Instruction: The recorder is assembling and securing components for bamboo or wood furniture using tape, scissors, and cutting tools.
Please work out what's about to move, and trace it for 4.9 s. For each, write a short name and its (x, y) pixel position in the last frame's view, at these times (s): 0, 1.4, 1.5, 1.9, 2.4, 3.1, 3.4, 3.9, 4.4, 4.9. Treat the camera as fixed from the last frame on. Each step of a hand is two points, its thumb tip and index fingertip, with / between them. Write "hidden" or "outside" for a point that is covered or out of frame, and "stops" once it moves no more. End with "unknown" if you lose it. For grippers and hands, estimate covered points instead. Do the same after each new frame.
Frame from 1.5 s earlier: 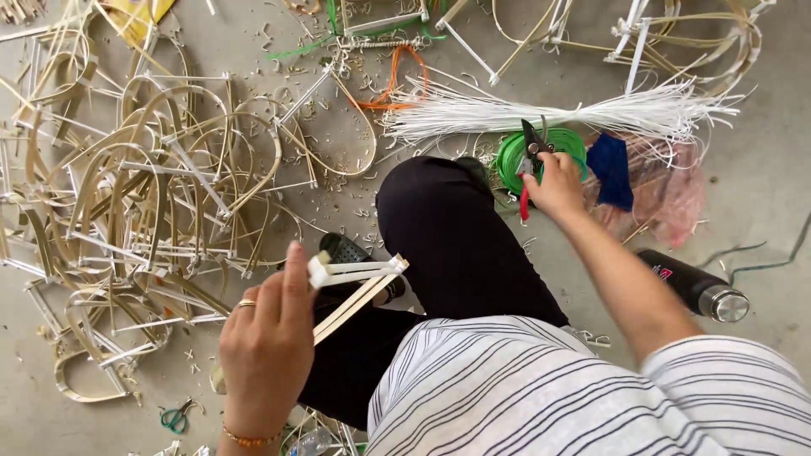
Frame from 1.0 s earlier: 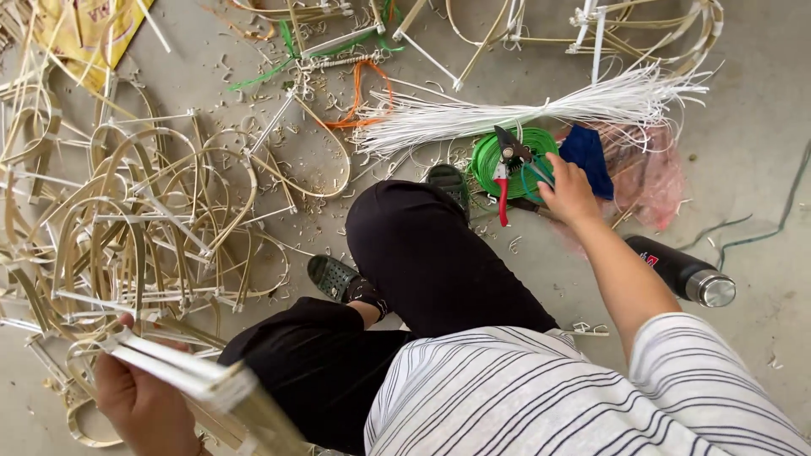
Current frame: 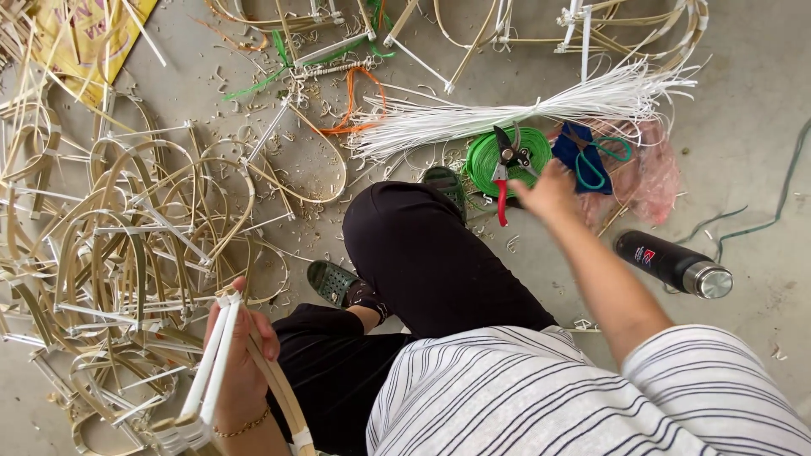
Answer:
U-shaped bamboo frame with white crossbar: (234, 386) (389, 432) (386, 425) (291, 371) (83, 318) hidden hidden hidden hidden hidden
U-shaped bamboo frame with white crossbar: (299, 153) (299, 153) (299, 153) (299, 153) (299, 153) (293, 165) (220, 129) (324, 389) (381, 390) (367, 369)
red-handled pruning shears: (504, 168) (402, 292) (411, 282) (418, 227) (512, 173) (502, 155) hidden hidden hidden hidden
left hand: (236, 307)/(244, 282) (315, 336)/(315, 306) (319, 330)/(318, 302) (210, 330)/(207, 311) (288, 240)/(284, 234) (318, 195)/(318, 204) (249, 213)/(245, 197) (217, 407)/(160, 390) (230, 400)/(238, 374) outside
right hand: (513, 184)/(559, 156) (428, 341)/(374, 283) (430, 332)/(396, 288) (444, 273)/(430, 251) (515, 202)/(523, 170) (512, 167)/(518, 148) (427, 104)/(428, 88) (397, 440)/(396, 435) (463, 455)/(457, 431) (454, 416)/(465, 412)

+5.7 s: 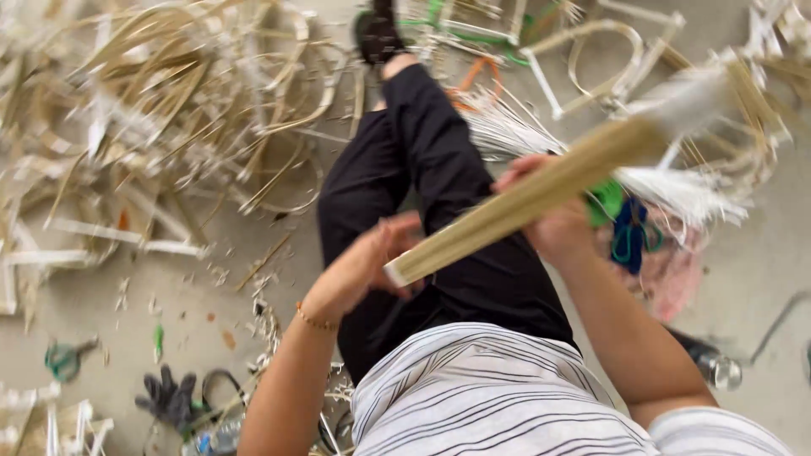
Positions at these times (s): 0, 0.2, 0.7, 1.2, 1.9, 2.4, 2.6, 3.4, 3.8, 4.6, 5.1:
U-shaped bamboo frame with white crossbar: (564, 177) (464, 189) (408, 153) (430, 164) (451, 163) (443, 170) (436, 172) (433, 170) (430, 156) (464, 245) (353, 235)
dark blue cloth: (629, 234) (629, 234) (629, 234) (628, 218) (435, 145) (415, 172) (466, 177) (426, 203) (406, 202) (415, 189) (449, 194)
left hand: (384, 225)/(419, 224) (432, 256)/(445, 246) (423, 247)/(435, 236) (440, 245)/(450, 232) (406, 258)/(406, 218) (405, 263)/(411, 230) (406, 265)/(415, 237) (396, 250)/(410, 232) (403, 245)/(410, 225) (397, 247)/(409, 236) (341, 231)/(346, 217)
right hand: (539, 176)/(520, 165) (505, 194)/(494, 177) (615, 234)/(609, 218) (647, 219)/(653, 214) (414, 136)/(441, 114) (400, 170)/(419, 139) (418, 154)/(430, 143) (407, 191)/(421, 185) (395, 207)/(397, 201) (405, 184)/(413, 181) (441, 180)/(445, 182)

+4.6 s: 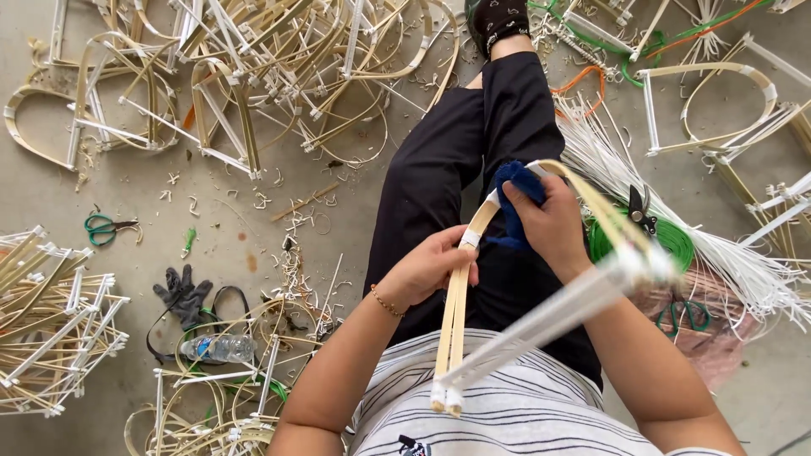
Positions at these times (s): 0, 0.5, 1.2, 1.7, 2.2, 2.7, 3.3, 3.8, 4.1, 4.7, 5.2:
U-shaped bamboo frame with white crossbar: (532, 266) (421, 212) (310, 44) (310, 44) (310, 44) (310, 44) (310, 44) hidden hidden hidden hidden
U-shaped bamboo frame with white crossbar: (705, 108) (705, 108) (705, 108) (706, 128) (691, 118) (573, 220) (486, 249) (494, 243) (502, 245) (584, 263) (556, 279)
dark blue cloth: (516, 196) (545, 213) (658, 277) stops
left hand: (473, 246)/(486, 238) (424, 208)/(431, 195) (437, 189)/(421, 160) (457, 195)/(460, 178) (542, 421)/(566, 420) (553, 448)/(562, 442) (426, 196)/(454, 189) (451, 215)/(464, 187) (435, 210)/(445, 180) (524, 329)/(519, 253) (497, 315)/(501, 251)
right hand: (506, 188)/(514, 187) (542, 197)/(542, 198) (633, 189)/(655, 176) (634, 168)/(648, 164) outside/(792, 181) (752, 247)/(696, 237) (549, 364)/(529, 326) (552, 363)/(536, 333) (549, 346)/(545, 320) (565, 280)/(555, 244) (601, 257)/(601, 233)

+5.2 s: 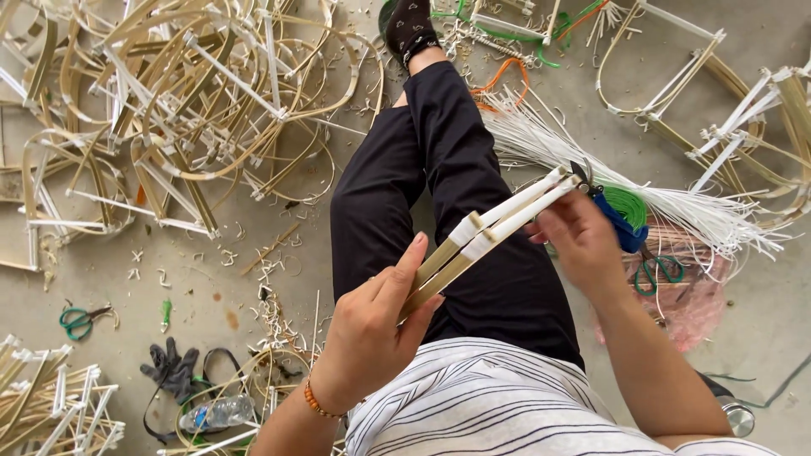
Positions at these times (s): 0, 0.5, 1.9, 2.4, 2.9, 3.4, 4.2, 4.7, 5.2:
U-shaped bamboo frame with white crossbar: (475, 247) (480, 266) (412, 308) (423, 304) (388, 189) (207, 72) hidden hidden hidden
tangle of orange and green plastic strips: (577, 19) (577, 19) (577, 19) (577, 19) (577, 19) (577, 19) (577, 19) outside outside
left hand: (438, 298)/(420, 234) (452, 329)/(438, 258) (425, 244)/(433, 259) (423, 233)/(435, 241) (317, 157)/(336, 154) (242, 167)/(241, 165) (381, 178)/(360, 156) (379, 180)/(360, 159) (377, 182)/(358, 163)
right hand: (543, 216)/(538, 194) (543, 190)/(571, 174) (457, 203)/(470, 176) (449, 193)/(461, 160) (437, 382)/(415, 320) (508, 165)/(505, 148) (512, 22)/outside outside/(560, 0) (593, 43)/(596, 40)

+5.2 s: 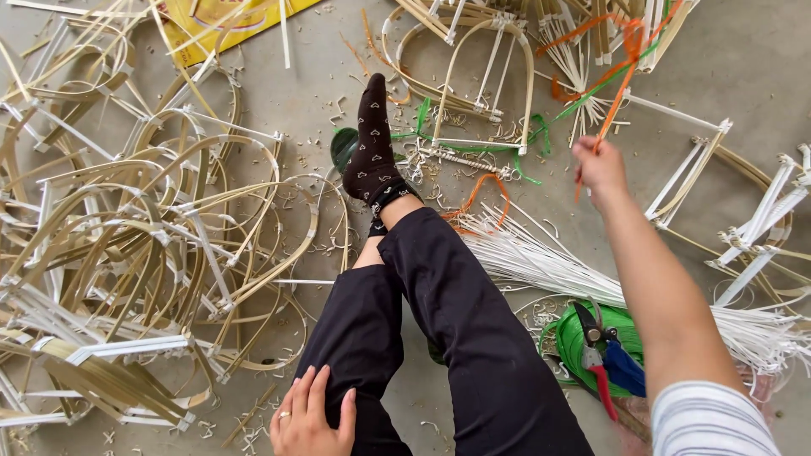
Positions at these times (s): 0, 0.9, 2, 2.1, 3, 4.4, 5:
U-shaped bamboo frame with white crossbar: hidden hidden (804, 287) (804, 287) (804, 287) (773, 229) (739, 311)
tangle of orange and green plastic strips: (615, 70) (570, 100) (542, 229) (543, 243) (424, 434) outside outside
left hand: (348, 391)/(322, 369) (350, 395)/(322, 372) (355, 395)/(329, 375) (366, 408)/(333, 380) outside (344, 406)/(311, 384) (391, 410)/(357, 384)
right hand: (574, 147)/(577, 141) (515, 168)/(523, 158) (570, 316)/(578, 311) (558, 326)/(559, 318) outside/(532, 442) (682, 245)/(699, 242) (778, 344)/(808, 344)

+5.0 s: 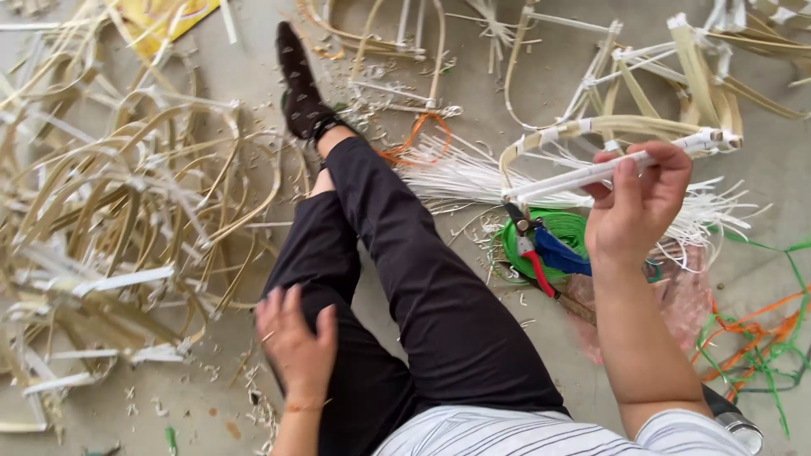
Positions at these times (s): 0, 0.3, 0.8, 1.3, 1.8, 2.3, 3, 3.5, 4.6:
U-shaped bamboo frame with white crossbar: (608, 152) (481, 254) (419, 410) (425, 399) (461, 311) (498, 368) (419, 331) (407, 393) (353, 403)
left hand: (334, 308)/(298, 285) (422, 307)/(381, 273) (308, 364)/(327, 327) (334, 338)/(346, 304) (344, 345)/(347, 317) (304, 405)/(301, 393) (321, 374)/(316, 355) (319, 363)/(313, 341) (274, 334)/(282, 303)
right hand: (626, 160)/(650, 154) (506, 286)/(530, 231) outside/(474, 406) outside/(472, 427) (600, 433)/(581, 374) (578, 348)/(568, 301) (525, 318)/(513, 296) (485, 372)/(488, 350) (475, 352)/(465, 322)

